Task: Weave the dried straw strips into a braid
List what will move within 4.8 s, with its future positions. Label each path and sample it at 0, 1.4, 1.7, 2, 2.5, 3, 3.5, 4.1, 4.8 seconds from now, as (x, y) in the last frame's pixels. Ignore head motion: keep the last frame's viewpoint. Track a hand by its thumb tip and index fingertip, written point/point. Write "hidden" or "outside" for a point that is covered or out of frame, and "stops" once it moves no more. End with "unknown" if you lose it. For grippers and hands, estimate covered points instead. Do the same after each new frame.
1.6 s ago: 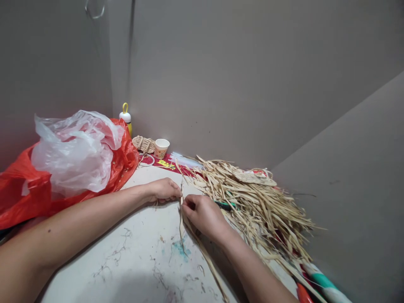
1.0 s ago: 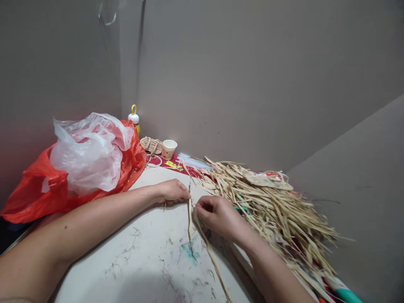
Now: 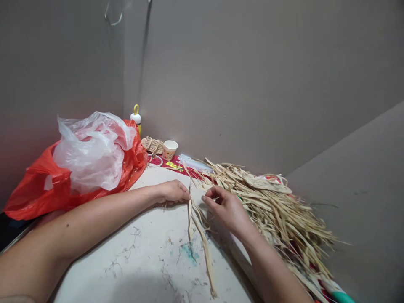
right hand: (205, 198)/(207, 201) (199, 205)/(197, 204) (200, 203)/(195, 199) (198, 204)/(196, 208) (198, 202)/(199, 209) (195, 201)/(198, 210) (195, 201)/(196, 207) (195, 200)/(196, 206) (198, 194)/(200, 200)

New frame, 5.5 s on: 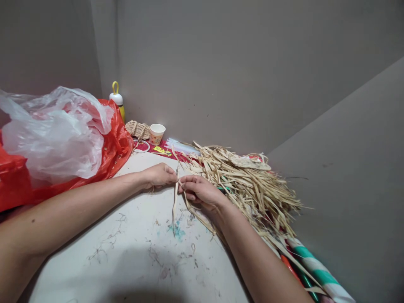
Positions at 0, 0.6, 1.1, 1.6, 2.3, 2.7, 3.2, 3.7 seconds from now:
right hand: (181, 188)/(179, 185) (180, 187)/(183, 194) (179, 188)/(176, 198) (175, 189)/(174, 198) (193, 169)/(193, 179) (178, 179)/(178, 183) (178, 178)/(177, 187) (177, 179)/(180, 188)

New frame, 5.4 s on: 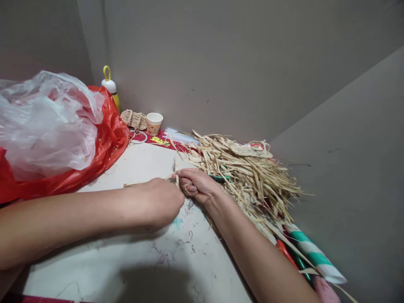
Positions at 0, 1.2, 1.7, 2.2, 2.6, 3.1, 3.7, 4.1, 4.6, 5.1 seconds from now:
left hand: (177, 203)/(171, 207) (173, 175)/(173, 180) (177, 175)/(173, 179) (177, 173)/(172, 176) (178, 176)/(175, 175) (177, 176)/(174, 177) (174, 177)/(174, 182) (180, 178)/(179, 186) (173, 185)/(178, 184) (175, 179)/(176, 183)
right hand: (176, 173)/(176, 177) (174, 177)/(179, 183) (180, 178)/(185, 187) (172, 188)/(172, 196) (168, 202)/(178, 212) (173, 171)/(173, 181) (175, 176)/(179, 182) (176, 174)/(180, 179) (172, 173)/(182, 180) (175, 175)/(184, 179)

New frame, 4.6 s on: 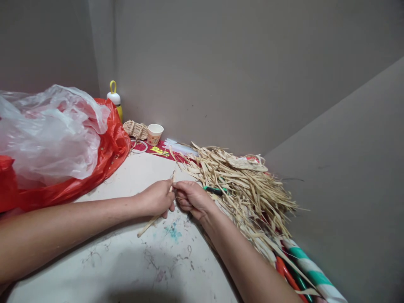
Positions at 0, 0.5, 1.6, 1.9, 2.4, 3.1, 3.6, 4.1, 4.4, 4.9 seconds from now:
partly woven straw braid: (172, 189) (174, 196) (175, 197) (173, 198) (173, 190) (174, 192) (174, 194) (170, 188) stops
left hand: (173, 197)/(178, 196) (175, 191)/(176, 195) (174, 188)/(169, 192) (174, 189)/(170, 192) (179, 187)/(169, 190) (179, 187)/(172, 190) (174, 189)/(173, 192) (172, 187)/(167, 192) (171, 190)/(166, 195) (169, 187)/(163, 190)
right hand: (172, 185)/(182, 192) (175, 186)/(183, 191) (172, 193)/(180, 197) (178, 193)/(185, 201) (170, 203)/(170, 213) (172, 194)/(175, 193) (187, 176)/(187, 175) (169, 183)/(169, 193) (168, 185)/(171, 199) (169, 184)/(174, 194)

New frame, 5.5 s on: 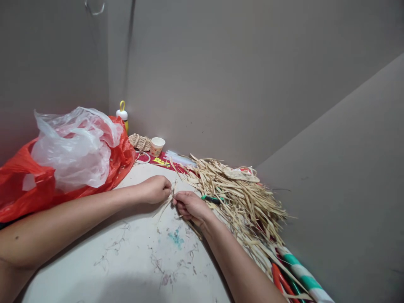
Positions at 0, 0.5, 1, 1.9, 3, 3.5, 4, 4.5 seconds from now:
left hand: (169, 193)/(169, 201) (170, 210)/(174, 206) unknown
right hand: (173, 197)/(176, 202) (176, 194)/(181, 200) (174, 197)/(174, 200) (175, 200)/(177, 204) (176, 208)/(177, 220) (169, 222)/(169, 229) (208, 167)/(203, 183) (263, 68)/(248, 94)

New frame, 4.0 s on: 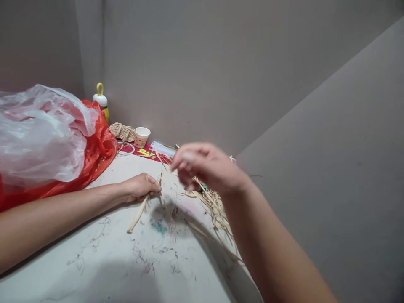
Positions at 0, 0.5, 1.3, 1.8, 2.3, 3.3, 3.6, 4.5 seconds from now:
long dried straw strip: hidden hidden (216, 212) (196, 210) (187, 202) (171, 230) (171, 232) (172, 212)
right hand: (188, 156)/(183, 173) (246, 52)/(231, 80) (212, 193)/(215, 198) (215, 195)/(200, 188) (189, 196)/(191, 199) (161, 196)/(164, 205) (159, 197)/(163, 206) (154, 191)/(156, 194)

